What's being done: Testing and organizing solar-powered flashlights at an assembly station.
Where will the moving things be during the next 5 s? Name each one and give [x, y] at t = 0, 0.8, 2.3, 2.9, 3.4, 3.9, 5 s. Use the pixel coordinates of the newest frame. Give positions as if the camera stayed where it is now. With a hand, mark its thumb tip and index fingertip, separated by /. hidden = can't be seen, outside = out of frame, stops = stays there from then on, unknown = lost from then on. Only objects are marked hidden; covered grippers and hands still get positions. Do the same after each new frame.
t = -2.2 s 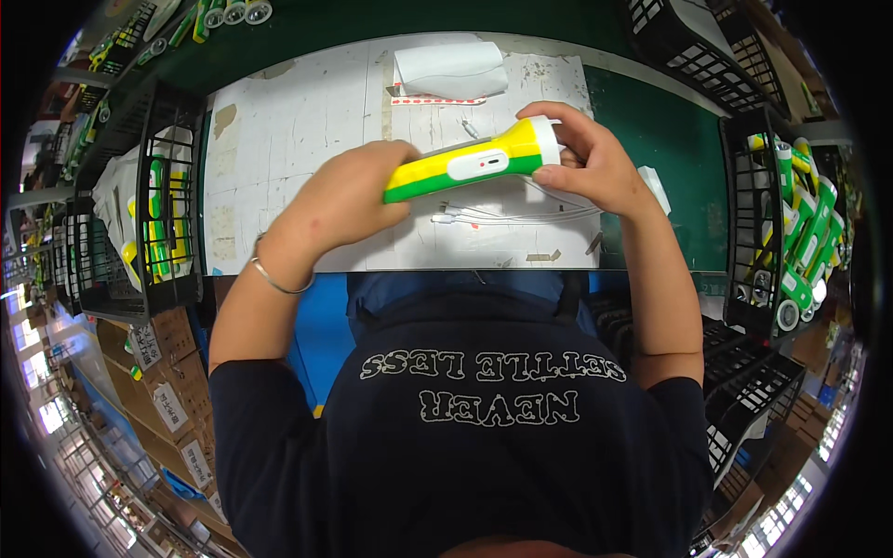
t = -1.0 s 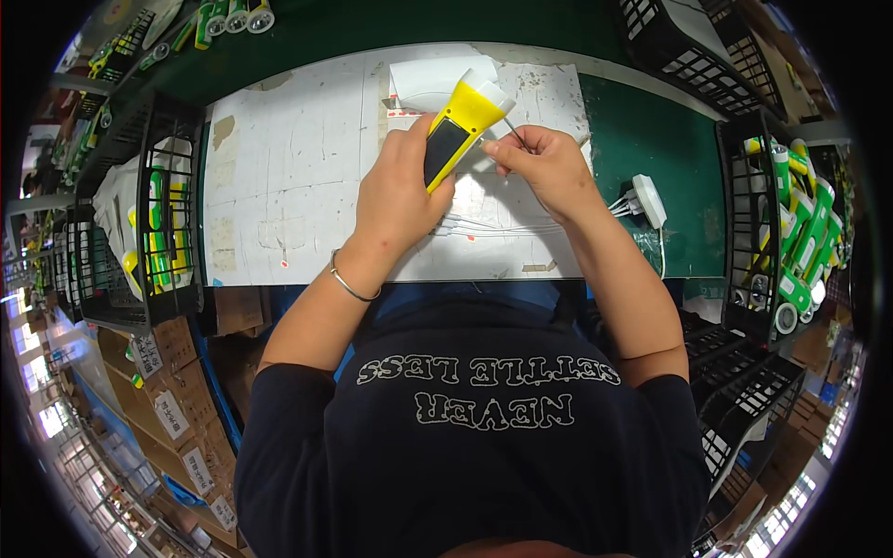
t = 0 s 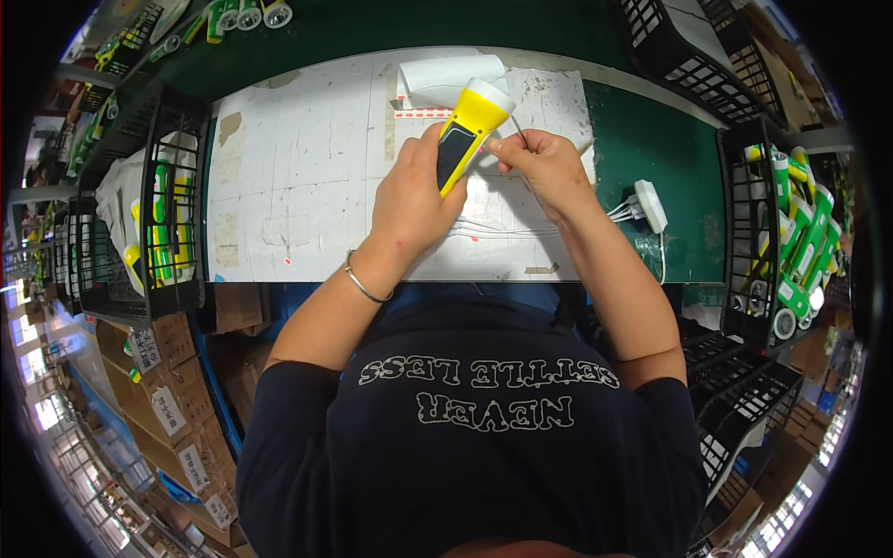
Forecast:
green and yellow solar flashlight: [463, 142] [144, 197] [133, 221] stops
green and yellow solar flashlight: [276, 11] [276, 11] [476, 133] [488, 155] [468, 158] [474, 180] [451, 151]
white charging cable: [536, 193] [512, 174] [530, 186] hidden hidden [546, 205] [526, 177]
thin metal pry tool: [520, 134] hidden [569, 176] [513, 167] [529, 159] [545, 152] [517, 137]
left hand: [458, 183]/[442, 129] [153, 214]/[150, 210] [464, 95]/[493, 116] [480, 105]/[501, 114] [470, 117]/[484, 120] [484, 204]/[478, 141] [453, 195]/[445, 135]
right hand: [486, 147]/[495, 155] [516, 171]/[517, 165] [550, 180]/[551, 169] [512, 198]/[518, 192] [469, 185]/[503, 183] [513, 192]/[505, 133] [485, 156]/[495, 160]

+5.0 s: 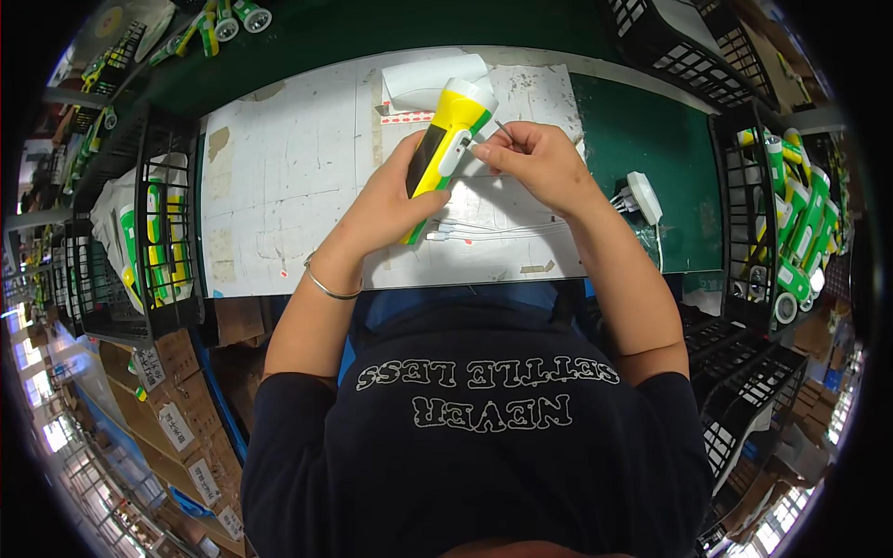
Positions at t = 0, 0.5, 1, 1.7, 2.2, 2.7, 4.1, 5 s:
green and yellow solar flashlight: [442, 153] [442, 146] [111, 232] [155, 229] stops
green and yellow solar flashlight: [250, 15] [250, 15] [250, 15] [258, 7] [273, 17] [455, 139] [463, 162] [439, 153]
white charging cable: [519, 176] [513, 181] [494, 175] [505, 183] stops
thin metal pry tool: [508, 135] [503, 144] hidden hidden hidden hidden [485, 189] [463, 305]
left hand: [446, 198]/[436, 137] [443, 186]/[421, 128] [126, 242]/[113, 242] [298, 19]/[273, 2] [259, 14]/[237, 10] [429, 103]/[472, 103] [450, 113]/[477, 123] [412, 101]/[453, 112]
right hand: [476, 156]/[487, 160] [473, 164]/[486, 171] [509, 166]/[510, 162] [515, 186]/[517, 184] [521, 182]/[520, 180] [524, 170]/[522, 167] [498, 200]/[510, 195] [480, 306]/[498, 298]

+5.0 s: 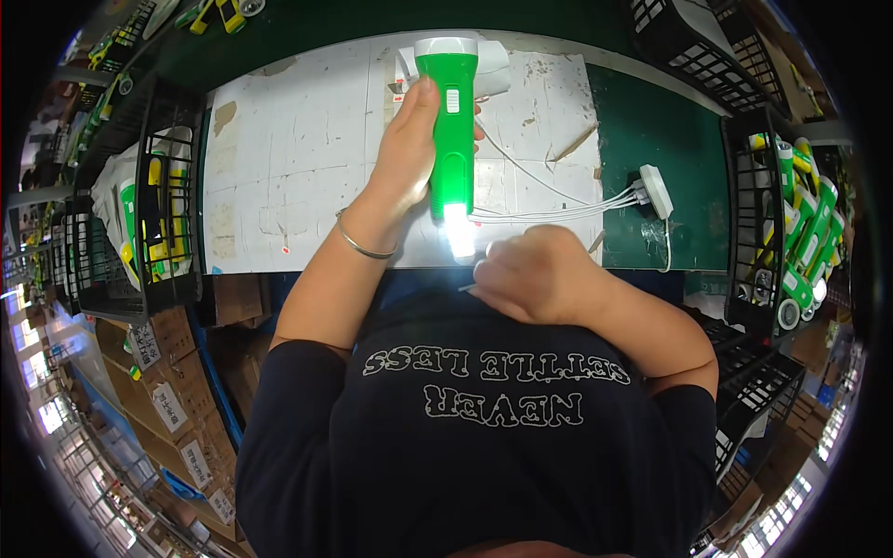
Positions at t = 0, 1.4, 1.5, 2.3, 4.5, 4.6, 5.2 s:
green and yellow solar flashlight: [451, 133] [435, 141] [435, 138] [467, 128] [109, 196] stops
green and yellow solar flashlight: hidden hidden hidden hidden [232, 9] [233, 9] [377, 43]
white charging cable: [527, 173] [523, 162] [523, 162] [537, 167] [530, 192] stops
thin metal pry tool: [469, 289] [508, 133] [509, 134] [524, 130] [543, 148] [545, 146] [538, 139]
left hand: [425, 79]/[465, 93] [447, 182]/[431, 146] [447, 180]/[430, 142] [471, 175]/[449, 124] [268, 23]/[241, 11] [266, 22]/[239, 12] [365, 32]/[409, 36]
right hand: [487, 291]/[505, 283] [484, 143]/[488, 137] [486, 142]/[488, 139] [503, 142]/[509, 153] [518, 145]/[525, 125] [521, 145]/[527, 125] [515, 144]/[516, 117]

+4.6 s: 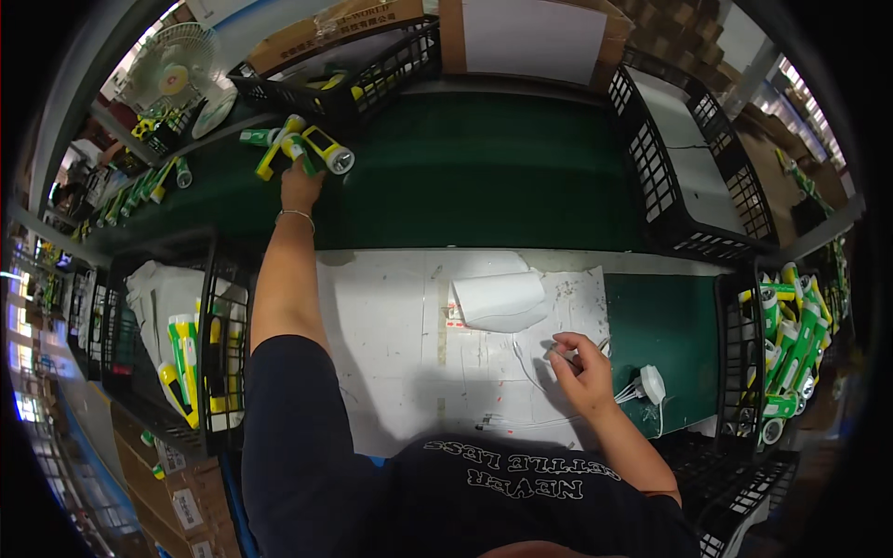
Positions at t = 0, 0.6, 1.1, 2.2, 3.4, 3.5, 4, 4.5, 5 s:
green and yellow solar flashlight: [300, 155] [458, 294] [527, 326] [534, 402] [531, 418] [534, 421] [533, 425] [544, 411] [530, 390]
thin metal pry tool: [571, 361] [566, 364] [589, 380] hidden hidden hidden hidden hidden [562, 393]
left hand: [328, 176]/[303, 155] [437, 257]/[472, 262] [526, 292]/[543, 304] [550, 341]/[556, 323] [552, 352]/[565, 339] [547, 353]/[569, 339] [544, 359]/[570, 341] [552, 371]/[563, 365] [547, 371]/[541, 352]
right hand: [552, 362]/[558, 342] [549, 367]/[552, 344] [576, 387]/[582, 369] [511, 443]/[503, 446] [503, 462]/[500, 468] [505, 464]/[502, 470] [505, 472]/[499, 467] [518, 452]/[509, 452] [566, 403]/[550, 409]

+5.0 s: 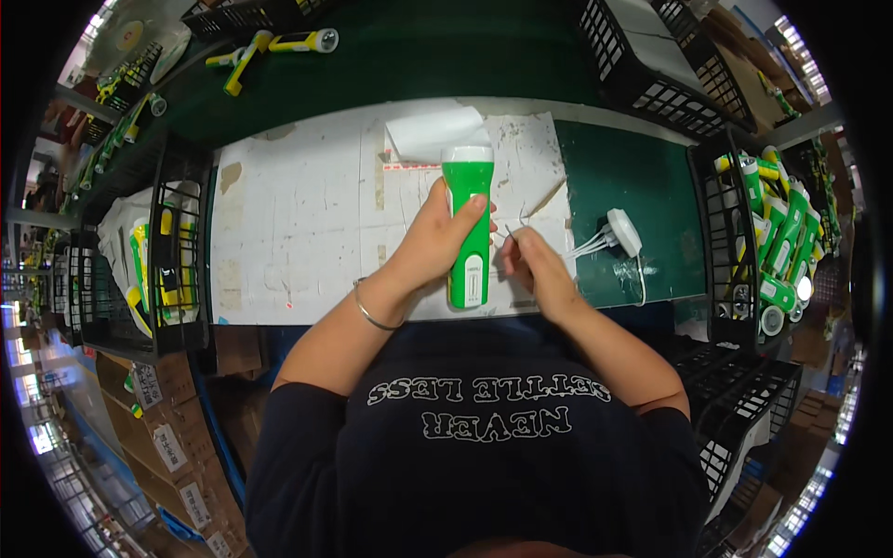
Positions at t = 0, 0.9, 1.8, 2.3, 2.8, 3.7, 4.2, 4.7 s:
green and yellow solar flashlight: [469, 227] [439, 207] [447, 226] [423, 195] [438, 192] [100, 240] [138, 240] [128, 219]
white charging cable: [502, 240] [502, 240] [502, 240] [493, 220] [505, 224] [480, 219] stops
thin metal pry tool: [509, 234] [476, 307] [467, 228] [463, 195] [493, 189] hidden hidden hidden
left hand: [481, 199]/[476, 187] [414, 153]/[446, 163] [384, 269]/[387, 232] [423, 239]/[401, 192] [442, 234]/[420, 180] [124, 237]/[116, 236] [152, 269]/[120, 246] [194, 97]/[178, 71]
right hand: [515, 243]/[500, 257] [469, 329]/[488, 306] [516, 234]/[503, 176] [458, 206]/[470, 190] [473, 204]/[478, 211] [506, 216]/[502, 208] [495, 213]/[491, 202] [484, 215]/[479, 206]

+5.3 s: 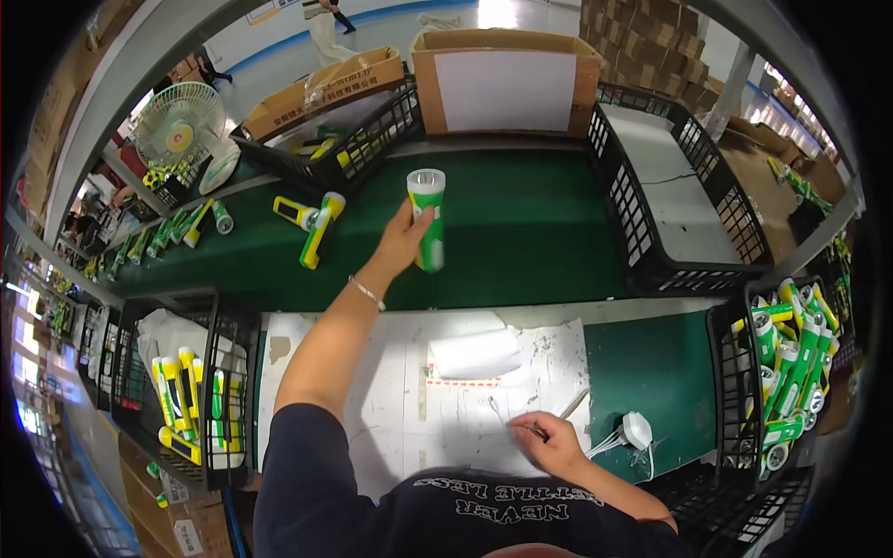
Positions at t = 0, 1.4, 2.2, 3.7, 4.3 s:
green and yellow solar flashlight: [427, 219] [480, 411] [494, 433] [453, 432] [470, 434]
thin metal pry tool: [536, 431] hidden [563, 411] [492, 513] hidden
left hand: [428, 215]/[431, 205] [459, 371]/[491, 376] [505, 442]/[496, 408] [420, 409]/[459, 387] [467, 407]/[483, 390]
right hand: [515, 436]/[512, 427] [499, 480]/[514, 478] [530, 427]/[532, 391] [499, 514]/[505, 510] [486, 458]/[521, 459]

